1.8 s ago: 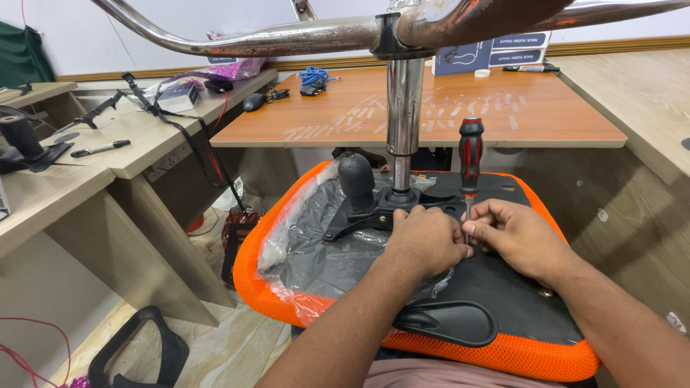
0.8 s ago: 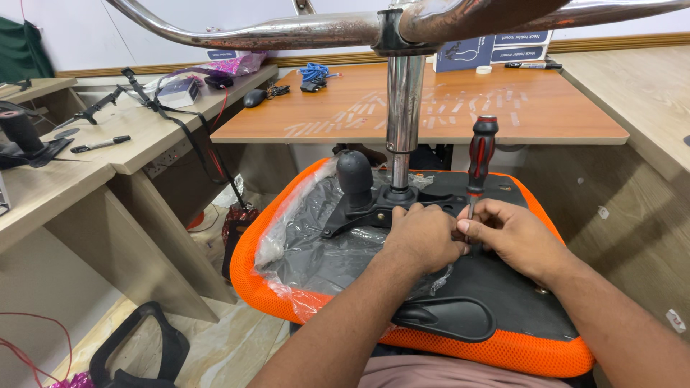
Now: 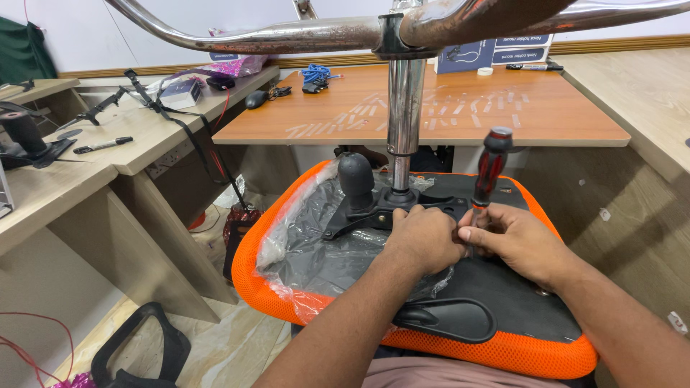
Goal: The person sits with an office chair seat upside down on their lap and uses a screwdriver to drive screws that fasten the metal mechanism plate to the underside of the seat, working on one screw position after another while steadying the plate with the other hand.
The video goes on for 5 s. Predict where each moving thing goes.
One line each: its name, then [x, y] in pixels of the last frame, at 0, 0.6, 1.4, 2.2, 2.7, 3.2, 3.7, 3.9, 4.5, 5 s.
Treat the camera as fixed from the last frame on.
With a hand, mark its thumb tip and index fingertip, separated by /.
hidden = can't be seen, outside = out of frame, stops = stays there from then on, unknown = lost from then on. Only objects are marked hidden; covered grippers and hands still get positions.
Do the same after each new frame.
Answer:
red and black screwdriver: [486, 184] [476, 183] [479, 186] [476, 185] [496, 180] [510, 175] [494, 180] [491, 181] [492, 183] [480, 183]
right hand: [465, 233]/[464, 226] [467, 229]/[461, 230] [465, 231]/[467, 232] [468, 233]/[459, 230] [477, 227]/[471, 223] [482, 220]/[478, 214] [476, 230]/[472, 226] [474, 229]/[471, 227] [471, 159]/[480, 176] [463, 163]/[472, 178]

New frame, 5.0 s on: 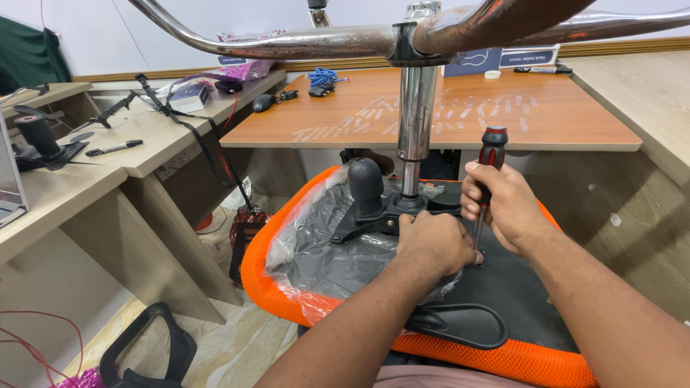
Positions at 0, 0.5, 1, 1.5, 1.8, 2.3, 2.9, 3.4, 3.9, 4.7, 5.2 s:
left hand: [481, 265]/[467, 259] [476, 262]/[460, 252] [477, 261]/[463, 256] [478, 261]/[465, 255] [476, 260]/[463, 254] [474, 257]/[459, 253] [473, 258]/[459, 255] [480, 254]/[456, 238] stops
right hand: [468, 165]/[478, 180] [464, 175]/[472, 191] [472, 186]/[478, 174] [488, 194]/[483, 184] [475, 213]/[478, 194] [471, 212]/[476, 216] [476, 224]/[467, 220] [476, 233]/[468, 229] [471, 238]/[470, 231] [473, 237]/[464, 231] [471, 236]/[462, 231]

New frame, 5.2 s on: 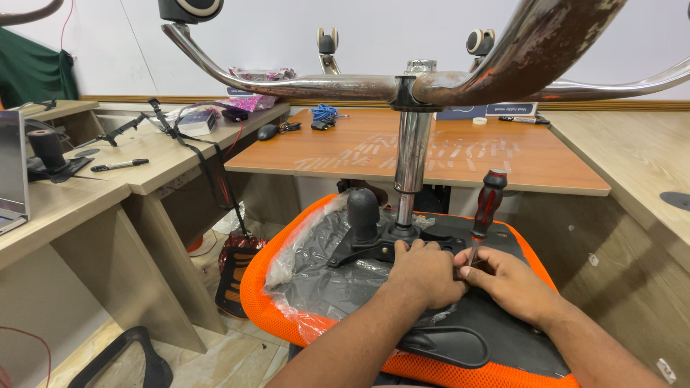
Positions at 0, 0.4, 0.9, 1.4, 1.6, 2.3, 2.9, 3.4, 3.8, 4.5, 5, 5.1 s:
left hand: [465, 290]/[446, 272] [466, 291]/[447, 275] [463, 292]/[449, 286] stops
right hand: [463, 271]/[454, 266] [468, 271]/[459, 264] [472, 269]/[466, 258] [472, 264]/[467, 258] [471, 266]/[466, 257] [475, 264]/[465, 256] [468, 265]/[463, 262] [471, 263]/[466, 256] [469, 266]/[462, 259] [469, 267]/[462, 259] [471, 263]/[459, 253] [469, 266]/[458, 254]

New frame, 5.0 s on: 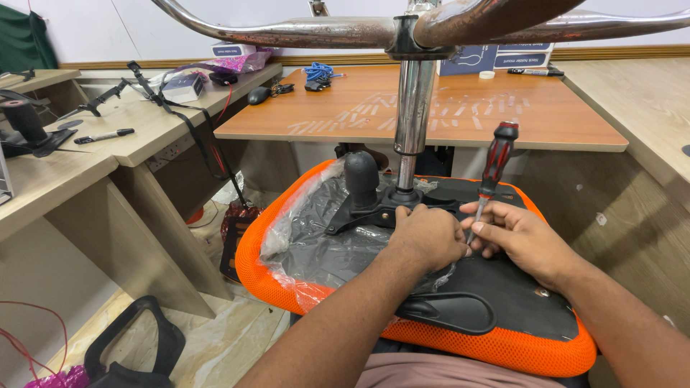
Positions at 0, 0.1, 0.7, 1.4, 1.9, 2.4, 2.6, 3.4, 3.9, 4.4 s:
left hand: [468, 256]/[457, 252] [469, 255]/[456, 250] [470, 257]/[455, 254] [469, 258]/[450, 253] [470, 258]/[452, 253] [470, 258]/[454, 256] [469, 258]/[456, 255] [470, 259]/[454, 256] [462, 255]/[455, 247] [447, 254]/[453, 241]
right hand: [474, 225]/[461, 215] [472, 228]/[461, 217] [472, 232]/[470, 223] [471, 229]/[461, 228] [471, 229]/[466, 230] [473, 230]/[468, 224] [472, 228]/[468, 224] [473, 231]/[475, 228] [471, 230]/[468, 227] [471, 230]/[463, 224]

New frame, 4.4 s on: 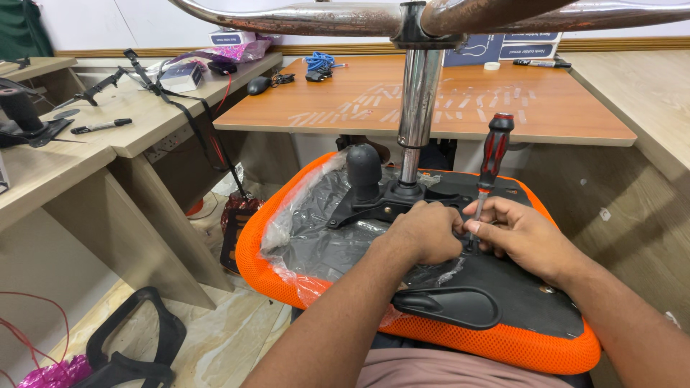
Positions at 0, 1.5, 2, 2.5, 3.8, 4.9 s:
red and black screwdriver: [488, 175] [501, 179] [495, 179] [496, 177] [392, 145] [382, 162]
left hand: [450, 248]/[456, 236] [446, 237]/[455, 238] [436, 212]/[437, 206] [367, 218]/[361, 202] [359, 242]/[355, 221] [358, 226]/[352, 224]
right hand: [474, 225]/[466, 219] [476, 225]/[477, 219] [473, 226]/[470, 223] [478, 223]/[471, 220] [381, 193]/[378, 201] [361, 201]/[364, 200]

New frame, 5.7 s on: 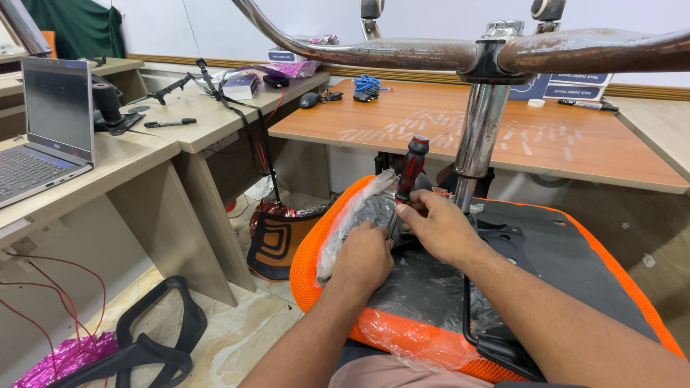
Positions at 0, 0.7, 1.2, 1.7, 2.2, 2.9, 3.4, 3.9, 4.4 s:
red and black screwdriver: [408, 183] [405, 187] [396, 182] [387, 182] [380, 182] [405, 185] [388, 185] [399, 184] [400, 182]
left hand: [391, 244]/[386, 242] [384, 245]/[384, 235] [385, 239]/[380, 235] [385, 239]/[381, 238] [382, 243]/[379, 236] [388, 239]/[383, 234] [388, 243]/[380, 237] [388, 244]/[382, 240] [395, 234]/[389, 225]
right hand: [399, 208]/[404, 207] [398, 206]/[404, 198] [386, 193]/[394, 201] [378, 199]/[385, 199] [377, 194]/[385, 191] [391, 198]/[394, 190] [396, 202]/[393, 195] [387, 196]/[389, 192] [397, 196]/[391, 182]

